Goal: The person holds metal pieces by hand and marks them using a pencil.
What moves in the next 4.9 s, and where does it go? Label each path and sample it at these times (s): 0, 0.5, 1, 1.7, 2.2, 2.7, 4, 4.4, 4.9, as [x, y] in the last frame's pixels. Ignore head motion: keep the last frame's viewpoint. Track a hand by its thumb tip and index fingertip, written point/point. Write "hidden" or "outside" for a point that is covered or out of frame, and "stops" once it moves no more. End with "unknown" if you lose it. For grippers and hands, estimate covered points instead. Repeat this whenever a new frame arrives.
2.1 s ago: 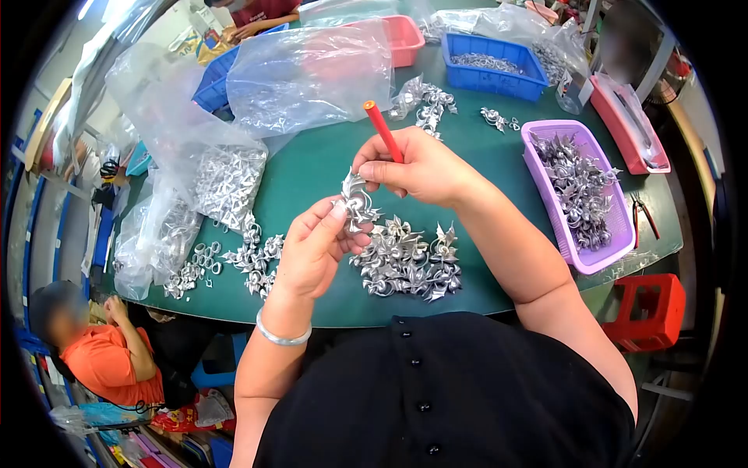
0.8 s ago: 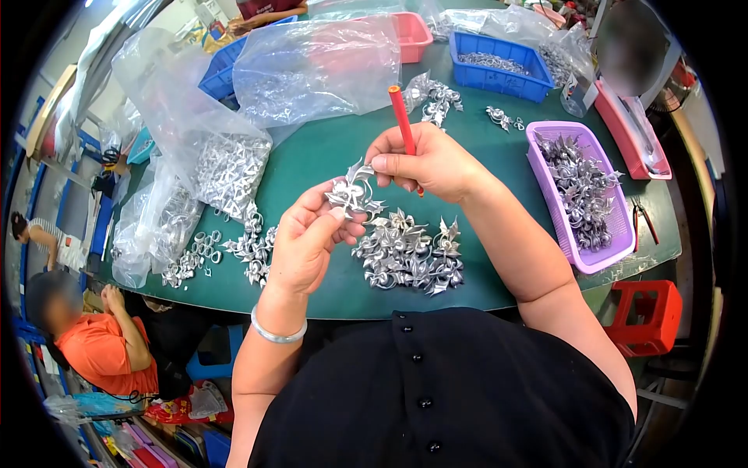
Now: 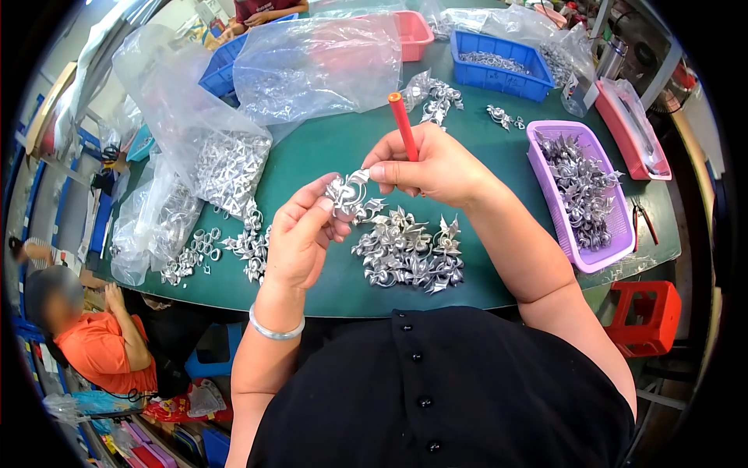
red marking pencil: [409, 142] [407, 143] [405, 154] [404, 171] [405, 181] [396, 176] [402, 181] [392, 189] [469, 178]
silver winged metal ornament: [351, 194] [346, 195] [348, 199] [351, 205] [350, 208] [352, 212] [355, 215] [360, 224] [337, 214]
left hand: [325, 200]/[337, 179] [319, 200]/[332, 176] [321, 203]/[340, 186] [325, 206]/[343, 187] [326, 206]/[343, 186] [327, 211]/[348, 197] [336, 216]/[343, 198] [346, 229]/[356, 224] [331, 228]/[337, 218]
right hand: [372, 173]/[371, 175] [371, 175]/[368, 178] [367, 183]/[367, 184] [369, 196]/[367, 190] [370, 204]/[370, 196] [368, 196]/[373, 195] [370, 200]/[369, 196] [366, 204]/[368, 199] [428, 155]/[397, 167]

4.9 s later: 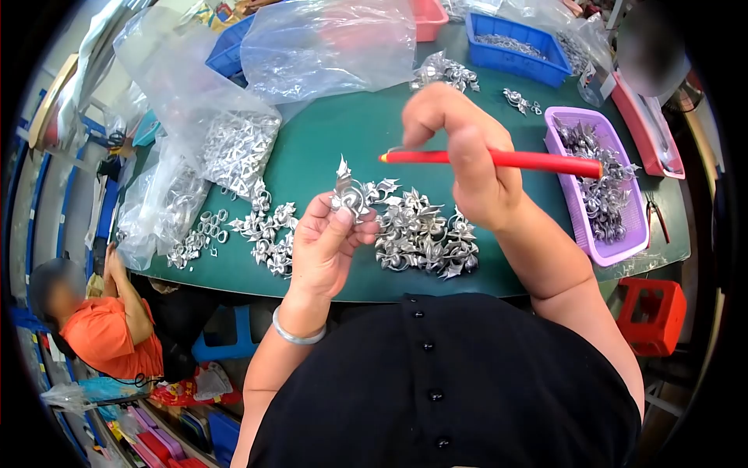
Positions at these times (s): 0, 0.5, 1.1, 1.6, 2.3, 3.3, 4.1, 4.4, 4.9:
red marking pencil: [497, 158] [449, 194] [457, 171] [416, 176] [408, 204] [414, 189] [400, 216] [399, 220] [395, 221]
silver winged metal ornament: [349, 194] [344, 196] [346, 196] [357, 199] [356, 214] [354, 208] [355, 220] stops
left hand: [343, 209]/[349, 198] [338, 207]/[342, 199] [339, 209]/[343, 203] [341, 210]/[352, 209] [345, 211]/[358, 204] [343, 217]/[354, 204] [357, 222]/[356, 209] [360, 223]/[359, 209] [359, 223]/[363, 210]
right hand: [454, 129]/[417, 143] [371, 209]/[386, 190] [399, 166]/[391, 158] [367, 171]/[360, 160] [360, 199]/[360, 187] [368, 186]/[362, 172] [373, 207]/[359, 198] [377, 209]/[365, 200] [375, 213]/[364, 203]

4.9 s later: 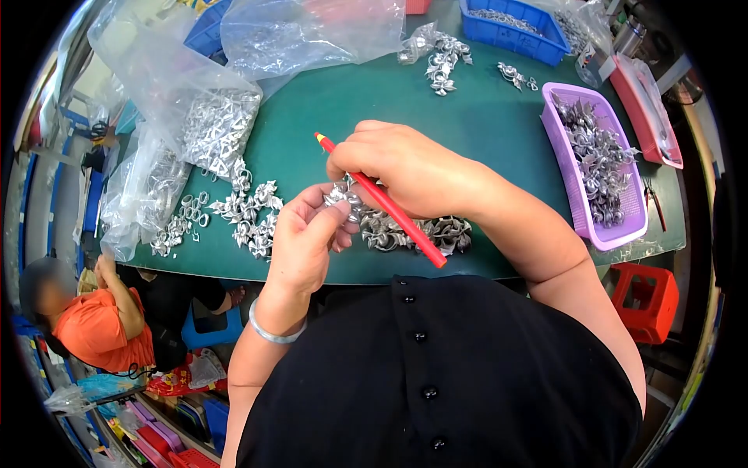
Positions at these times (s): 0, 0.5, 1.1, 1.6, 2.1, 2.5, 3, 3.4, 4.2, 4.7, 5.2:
red marking pencil: [381, 198] [394, 180] [397, 186] [396, 193] [397, 197] [397, 196] [425, 118] [426, 135] [424, 152] [423, 150] [418, 148]
silver winged metal ornament: [344, 198] [351, 205] [350, 210] [348, 215] [345, 216] [344, 217] [311, 189] stops
left hand: [342, 200]/[347, 185] [332, 205]/[350, 198] [326, 212]/[354, 201] [326, 216]/[353, 205] [329, 221]/[347, 205] [331, 221]/[343, 206] [310, 208]/[309, 185] [307, 207]/[301, 183] [311, 209]/[305, 191] [309, 207]/[306, 193] [305, 204]/[308, 192]
right hand: [359, 189]/[346, 178] [356, 171]/[344, 160] [354, 182]/[342, 168] [356, 194]/[343, 176] [355, 196]/[340, 178] [358, 194]/[340, 178] [348, 131]/[333, 118] [351, 161]/[342, 157] [353, 181]/[342, 178] [352, 181]/[344, 176] unknown

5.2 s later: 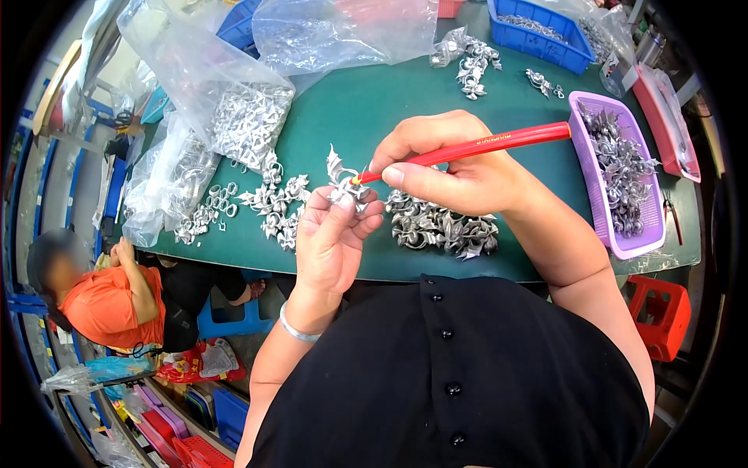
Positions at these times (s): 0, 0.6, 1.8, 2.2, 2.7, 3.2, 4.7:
red marking pencil: [459, 147] [454, 144] [435, 152] [432, 157] [432, 166] [431, 163] [426, 158]
silver winged metal ornament: [346, 185] [349, 184] [349, 190] [352, 191] [348, 196] [352, 188] [368, 194]
left hand: [342, 198]/[345, 186] [350, 201]/[342, 185] [334, 207]/[327, 188] [333, 207]/[326, 198] [329, 206]/[324, 205] [336, 206]/[325, 196] [340, 214]/[346, 204]

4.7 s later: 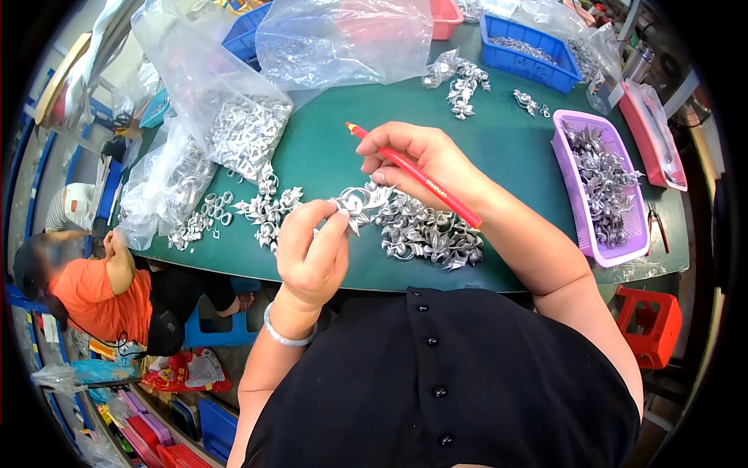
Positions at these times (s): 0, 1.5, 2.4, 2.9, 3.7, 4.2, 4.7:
red marking pencil: [415, 172] [417, 175] [419, 181] [418, 183] [419, 187] stops
left hand: [334, 222]/[341, 211] [325, 202]/[333, 197] [329, 200]/[350, 201] [322, 196]/[345, 192] [331, 193]/[349, 204] [334, 194]/[359, 203] [333, 192]/[365, 199]
right hand: [377, 176]/[362, 155] [372, 185]/[363, 154] [368, 187]/[366, 160] [367, 189]/[366, 164] [367, 191]/[369, 167] [367, 187]/[367, 171] [365, 190]/[369, 175]

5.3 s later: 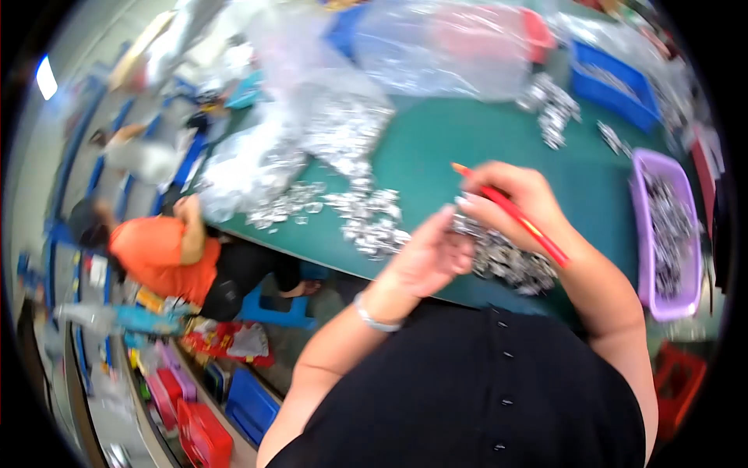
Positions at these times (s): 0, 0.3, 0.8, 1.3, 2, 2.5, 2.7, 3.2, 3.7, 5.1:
red marking pencil: [513, 212] [514, 211] [510, 215] [516, 202] [519, 216] [557, 211] [551, 220] [533, 234] [523, 246] [521, 260]
silver winged metal ornament: [465, 220] [460, 208] [448, 217] [452, 211] [469, 229] [448, 208] [443, 204] [443, 204] [442, 200] [440, 199]
left hand: [441, 204]/[467, 219] [441, 208]/[466, 215] [442, 216]/[451, 194] [428, 210]/[442, 186] [452, 234]/[462, 212] [439, 223]/[442, 199] [437, 221]/[438, 198] [440, 220]/[438, 197] stops
right hand: [466, 206]/[470, 191] [470, 208]/[467, 191] [470, 226]/[464, 197] [481, 198]/[468, 185] [479, 206]/[468, 198] [501, 214]/[492, 204] [495, 221]/[494, 215] [481, 220]/[483, 212] [474, 221]/[478, 212] [475, 226]/[480, 218]

